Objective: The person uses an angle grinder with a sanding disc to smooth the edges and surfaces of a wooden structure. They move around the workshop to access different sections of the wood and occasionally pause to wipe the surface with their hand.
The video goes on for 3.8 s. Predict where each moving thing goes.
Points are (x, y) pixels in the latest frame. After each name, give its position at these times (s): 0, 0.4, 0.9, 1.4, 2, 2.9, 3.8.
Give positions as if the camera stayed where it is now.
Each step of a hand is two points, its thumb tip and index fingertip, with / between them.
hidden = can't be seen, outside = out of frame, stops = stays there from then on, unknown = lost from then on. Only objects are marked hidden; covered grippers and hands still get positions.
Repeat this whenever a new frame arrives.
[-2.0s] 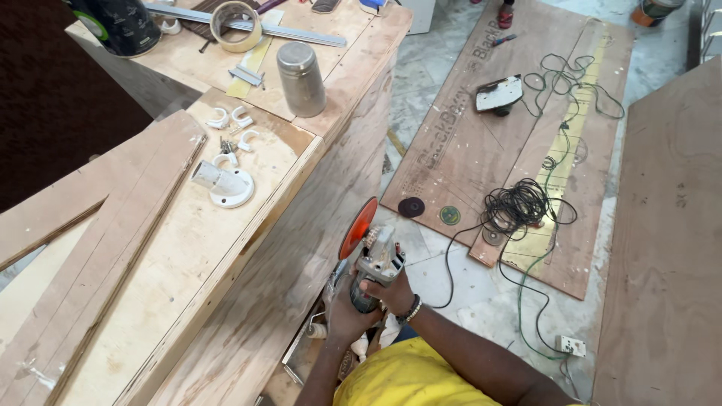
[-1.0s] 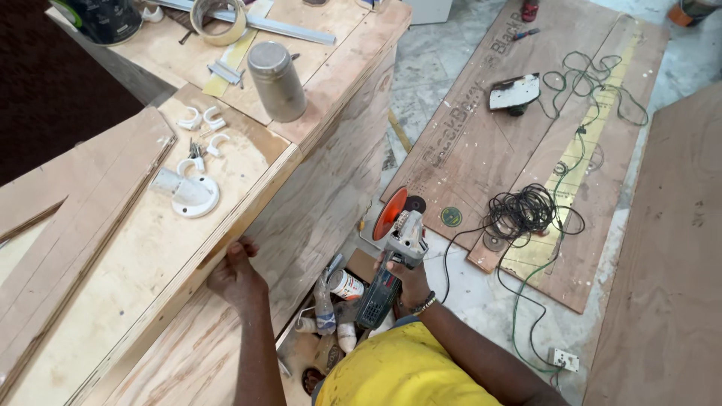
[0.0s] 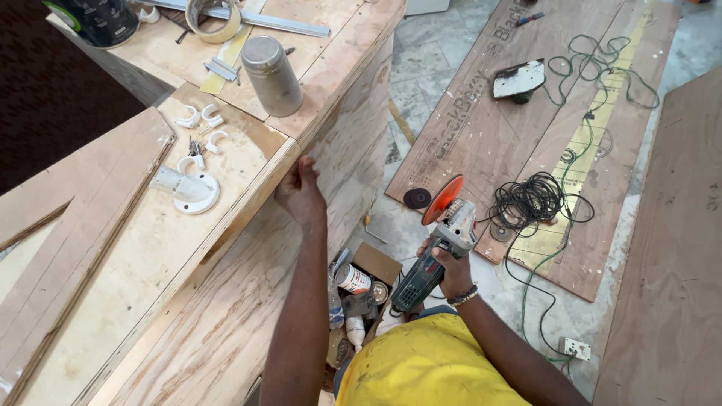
angle grinder with orange sanding disc: (446, 242) (454, 238) (445, 232) (434, 230) (415, 226) stops
left hand: (305, 158)/(306, 157) (318, 133)/(313, 132) (318, 137)/(323, 139) (305, 156)/(311, 154) (281, 190)/(288, 186) (273, 196)/(277, 194) (289, 178)/(286, 180)
right hand: (435, 252)/(436, 235) (443, 247)/(443, 233) (434, 242)/(436, 226) (422, 240)/(425, 225) (406, 237)/(407, 222) (404, 242)/(405, 227) (404, 246)/(405, 231)

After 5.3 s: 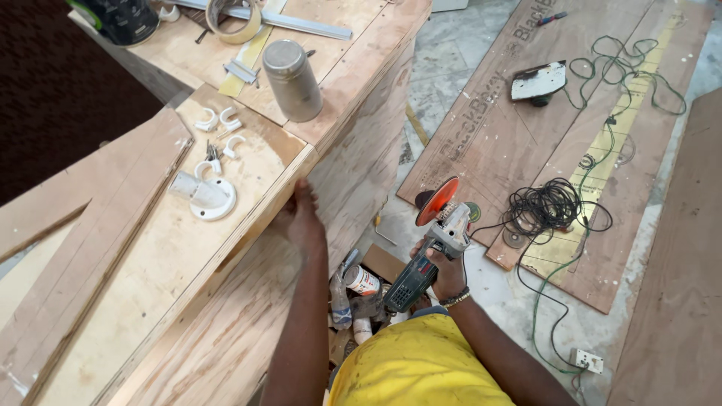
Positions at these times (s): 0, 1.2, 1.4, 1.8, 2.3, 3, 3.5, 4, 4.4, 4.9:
angle grinder with orange sanding disc: (441, 239) (434, 231) (420, 225) (393, 223) (328, 247) (330, 238) (352, 200) (333, 225) (353, 198) (343, 205)
left hand: (303, 180)/(302, 183) (401, 243)/(402, 234) (415, 284)/(392, 247) (391, 273)/(372, 247) (360, 263)/(353, 248) (362, 250)/(350, 234) (379, 242)/(362, 225) (367, 249)/(359, 234) (377, 234)/(362, 220) (374, 235)/(367, 223)
right hand: (428, 251)/(429, 235) (422, 248)/(421, 230) (410, 242)/(409, 224) (384, 241)/(383, 219) (323, 273)/(324, 239) (326, 263)/(330, 224) (336, 230)/(345, 211) (330, 252)/(335, 218) (339, 227)/(346, 208) (334, 235)/(342, 210)

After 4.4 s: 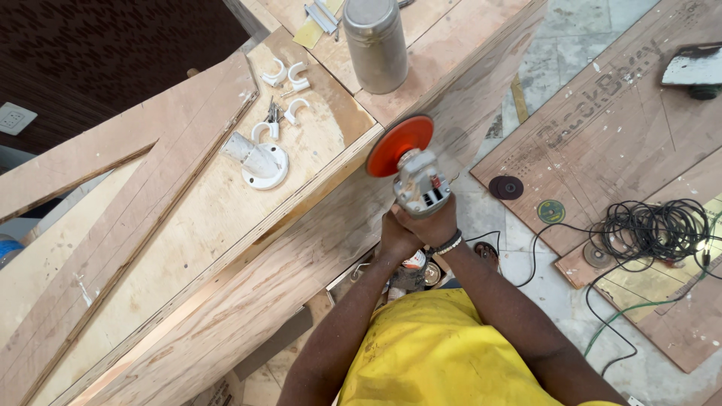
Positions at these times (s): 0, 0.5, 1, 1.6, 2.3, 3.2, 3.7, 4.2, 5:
angle grinder with orange sanding disc: (419, 180) (405, 185) (444, 160) (449, 151) (412, 179) (426, 181) (369, 219) (395, 195) (454, 153)
left hand: (435, 225)/(423, 205) (431, 225)/(428, 209) (449, 224)/(425, 192) (447, 221)/(420, 191) (436, 226)/(423, 205) (437, 229)/(416, 198) (421, 243)/(413, 219) (424, 232)/(415, 211) (452, 215)/(425, 184)
right hand: (395, 211)/(408, 190) (387, 218)/(403, 192) (415, 188)/(429, 169) (418, 183)/(430, 163) (393, 212)/(406, 188) (396, 216)/(413, 188) (357, 254)/(372, 207) (377, 231)/(394, 195) (422, 186)/(433, 168)

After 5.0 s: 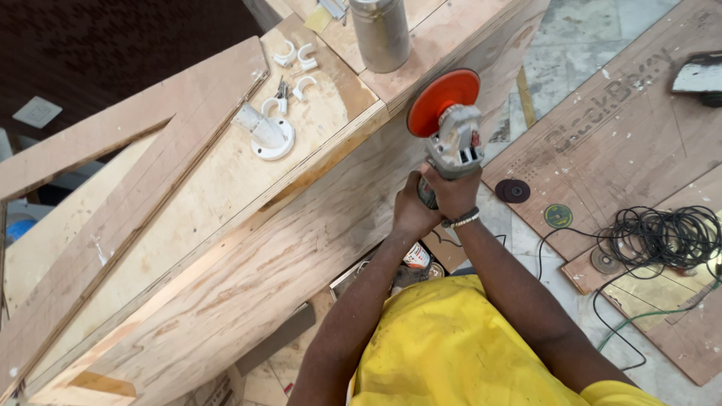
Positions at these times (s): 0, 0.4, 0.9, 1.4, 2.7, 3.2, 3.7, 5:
angle grinder with orange sanding disc: (452, 140) (377, 188) (408, 173) (454, 130) (426, 149) (417, 170) (400, 177) (588, 139)
left hand: (449, 202)/(424, 173) (421, 211)/(411, 189) (430, 216)/(423, 201) (456, 195)/(429, 166) (442, 201)/(416, 175) (435, 214)/(416, 188) (422, 217)/(413, 198) (335, 160)/(343, 159)
right hand: (420, 170)/(431, 153) (367, 220)/(384, 181) (383, 201)/(399, 181) (424, 156)/(440, 139) (400, 179)/(414, 157) (391, 203)/(402, 178) (376, 209)/(390, 188) (568, 154)/(580, 123)

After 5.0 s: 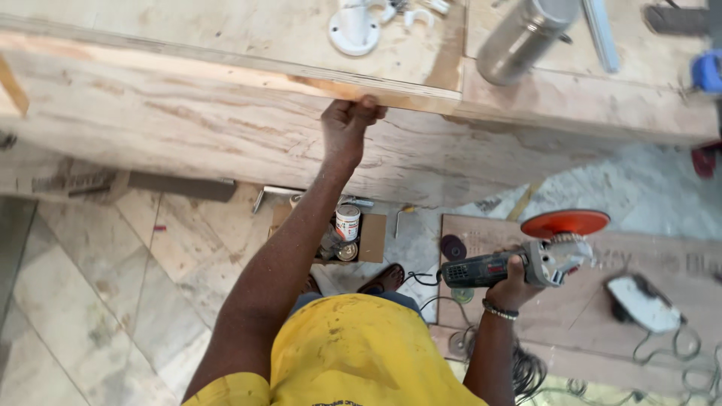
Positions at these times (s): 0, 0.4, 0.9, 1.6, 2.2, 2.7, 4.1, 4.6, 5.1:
angle grinder with orange sanding disc: (536, 259) (488, 239) (421, 171) (457, 174) (420, 169) (457, 174) (482, 178) (440, 174) (460, 170)
left hand: (367, 98)/(371, 104) (437, 288)/(444, 236) (424, 217)/(424, 194) (438, 214)/(438, 189) (419, 217)/(418, 196) (438, 218)/(440, 201) (463, 213)/(460, 191) (445, 219)/(447, 195) (440, 211)/(442, 193)
right hand: (515, 257)/(542, 245) (453, 241)/(485, 231) (390, 192)/(417, 178) (421, 181)/(449, 174) (393, 186)/(425, 172) (423, 183)/(445, 176) (448, 182)/(468, 178) (414, 189)/(447, 173) (429, 180)/(454, 172)

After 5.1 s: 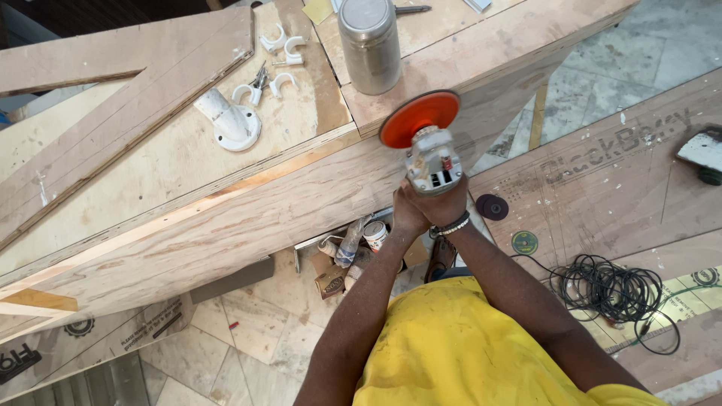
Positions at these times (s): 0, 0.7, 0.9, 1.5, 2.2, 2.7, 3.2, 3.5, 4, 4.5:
angle grinder with orange sanding disc: (431, 157) (460, 156) (419, 165) (439, 147) (412, 165) (398, 168) (443, 150) (498, 134) (410, 166) (474, 142)
left hand: (437, 200)/(431, 182) (462, 209)/(450, 188) (438, 207)/(432, 191) (441, 196)/(434, 177) (433, 209)/(417, 182) (422, 206)/(409, 181) (444, 194)/(437, 183) (479, 195)/(460, 161) (433, 207)/(425, 188) (474, 193)/(455, 167)
right hand: (403, 186)/(423, 165) (425, 184)/(448, 166) (399, 198)/(420, 171) (409, 176)/(428, 156) (393, 198)/(411, 175) (381, 197)/(403, 167) (413, 178)/(431, 158) (460, 155)/(474, 147) (395, 195)/(417, 167) (440, 165)/(460, 150)

